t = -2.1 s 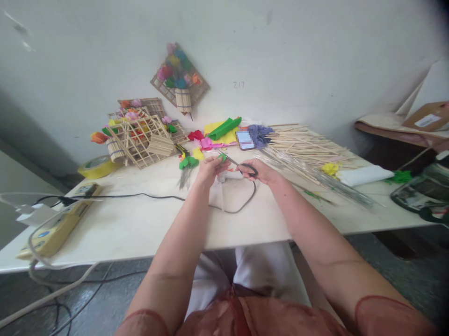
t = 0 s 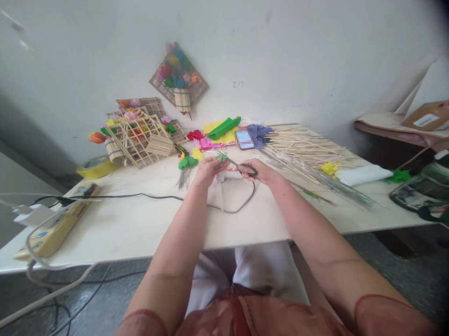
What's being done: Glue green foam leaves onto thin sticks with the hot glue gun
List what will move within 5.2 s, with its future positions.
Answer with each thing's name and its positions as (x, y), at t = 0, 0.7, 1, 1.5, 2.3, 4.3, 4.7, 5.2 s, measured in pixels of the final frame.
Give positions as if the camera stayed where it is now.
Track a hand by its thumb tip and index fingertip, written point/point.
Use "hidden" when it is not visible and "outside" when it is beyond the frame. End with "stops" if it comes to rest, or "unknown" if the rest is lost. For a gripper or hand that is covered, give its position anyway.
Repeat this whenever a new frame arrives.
black-handled scissors: (239, 166) (239, 166) (238, 165) (239, 166) (239, 166) (241, 158) stops
right hand: (237, 168)/(239, 172) (237, 170)/(238, 172) (238, 170)/(238, 172) (237, 169)/(239, 173) (237, 172)/(238, 172) (241, 161)/(245, 155) (227, 153)/(228, 155) (251, 151)/(252, 151)

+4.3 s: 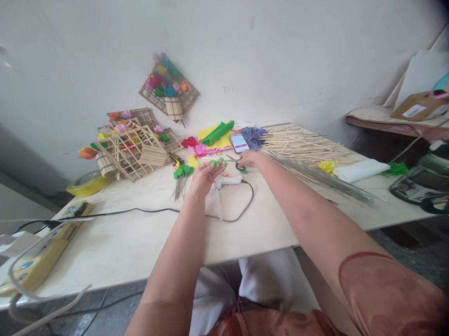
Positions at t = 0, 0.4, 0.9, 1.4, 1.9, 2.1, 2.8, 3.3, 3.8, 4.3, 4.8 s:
left hand: (216, 164)/(215, 164) (217, 164)/(216, 164) (220, 164)/(219, 165) (222, 164)/(222, 164) (224, 168)/(219, 159) (224, 166)/(221, 164) (222, 163)/(221, 168) (223, 164)/(222, 169) (223, 164)/(223, 169) (222, 164)/(220, 165) (219, 162)/(218, 165)
right hand: (238, 165)/(241, 159) (222, 159)/(223, 161) (246, 155)/(247, 155) (245, 153)/(249, 158) (222, 166)/(223, 166) (222, 162)/(223, 163) (261, 161)/(259, 161) (261, 165)/(259, 165) (253, 161)/(253, 163) (234, 167)/(234, 167) (232, 180)/(229, 180)

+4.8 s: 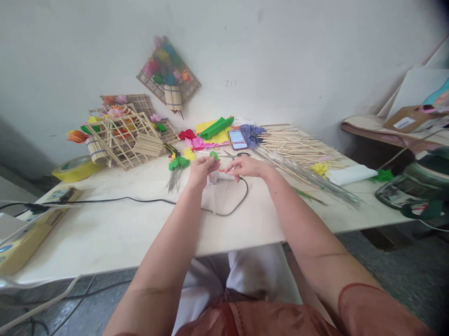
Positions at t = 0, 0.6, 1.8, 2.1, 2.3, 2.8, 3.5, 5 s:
green foam leaf: (214, 155) (224, 163) (229, 165) (226, 162) (221, 158) (215, 155) (215, 155) (226, 164)
left hand: (216, 156)/(215, 160) (225, 164)/(224, 167) (229, 168)/(227, 170) (226, 165)/(224, 168) (222, 161)/(221, 162) (218, 158)/(216, 159) (217, 159)/(216, 160) (227, 165)/(226, 167)
right hand: (228, 176)/(225, 176) (228, 161)/(227, 144) (224, 157)/(230, 157) (227, 152)/(228, 156) (226, 162)/(226, 165) (222, 170)/(225, 171) (224, 177)/(226, 176) (223, 159)/(225, 163)

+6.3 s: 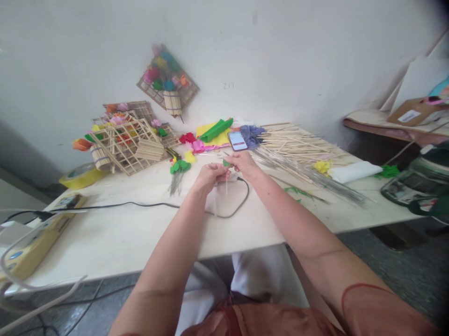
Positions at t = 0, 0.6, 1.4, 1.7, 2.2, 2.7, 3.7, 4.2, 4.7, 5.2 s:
white hot glue gun: (220, 180) (220, 180) (219, 174) (237, 152) stops
green foam leaf: (227, 163) (224, 160) (195, 153) (202, 155) (210, 158) stops
left hand: (230, 168)/(227, 171) (227, 166)/(224, 169) (201, 158)/(198, 161) (206, 160)/(203, 163) (213, 164)/(212, 165) stops
right hand: (224, 158)/(227, 162) (227, 155)/(226, 162) (228, 176)/(225, 170) (235, 163)/(234, 160) (231, 159)/(232, 165) (230, 160)/(235, 167) stops

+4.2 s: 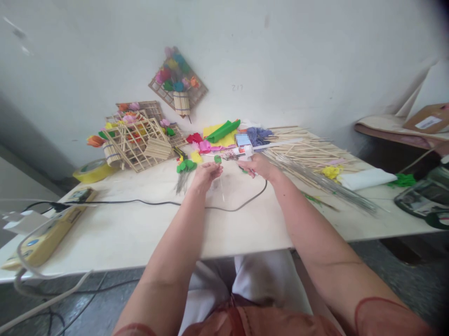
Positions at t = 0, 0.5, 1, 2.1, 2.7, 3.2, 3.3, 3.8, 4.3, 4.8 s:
white hot glue gun: (245, 152) (246, 152) (246, 152) (245, 154) (238, 161) (226, 174) stops
right hand: (235, 163)/(247, 168) (237, 163)/(244, 168) (237, 162)/(245, 167) (237, 165)/(243, 169) (236, 168)/(238, 166) (229, 179)/(230, 172) (230, 176)/(231, 170) (253, 162)/(251, 162) (248, 156)/(247, 158) (242, 156)/(241, 154)

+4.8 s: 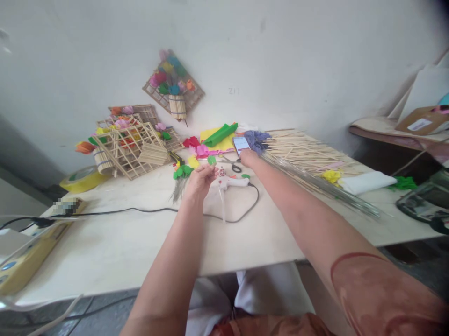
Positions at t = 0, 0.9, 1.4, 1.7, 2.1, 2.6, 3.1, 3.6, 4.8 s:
green foam leaf: (211, 161) (218, 163) (219, 163) (220, 163) (220, 163) (228, 166) (231, 170) stops
thin wire stick: hidden hidden hidden (280, 162) (280, 159) (260, 164) (261, 167) stops
left hand: (216, 166)/(212, 170) (222, 169)/(219, 172) (222, 169)/(219, 172) (223, 169)/(220, 172) (223, 169)/(222, 173) (231, 173)/(227, 175) (234, 176)/(232, 176) stops
right hand: (241, 161)/(240, 158) (265, 164)/(264, 164) (265, 161)/(261, 161) (258, 156)/(256, 156) (256, 150)/(254, 151) (236, 159)/(237, 158) (231, 168)/(231, 166) (232, 168)/(235, 168) (233, 164)/(235, 167)

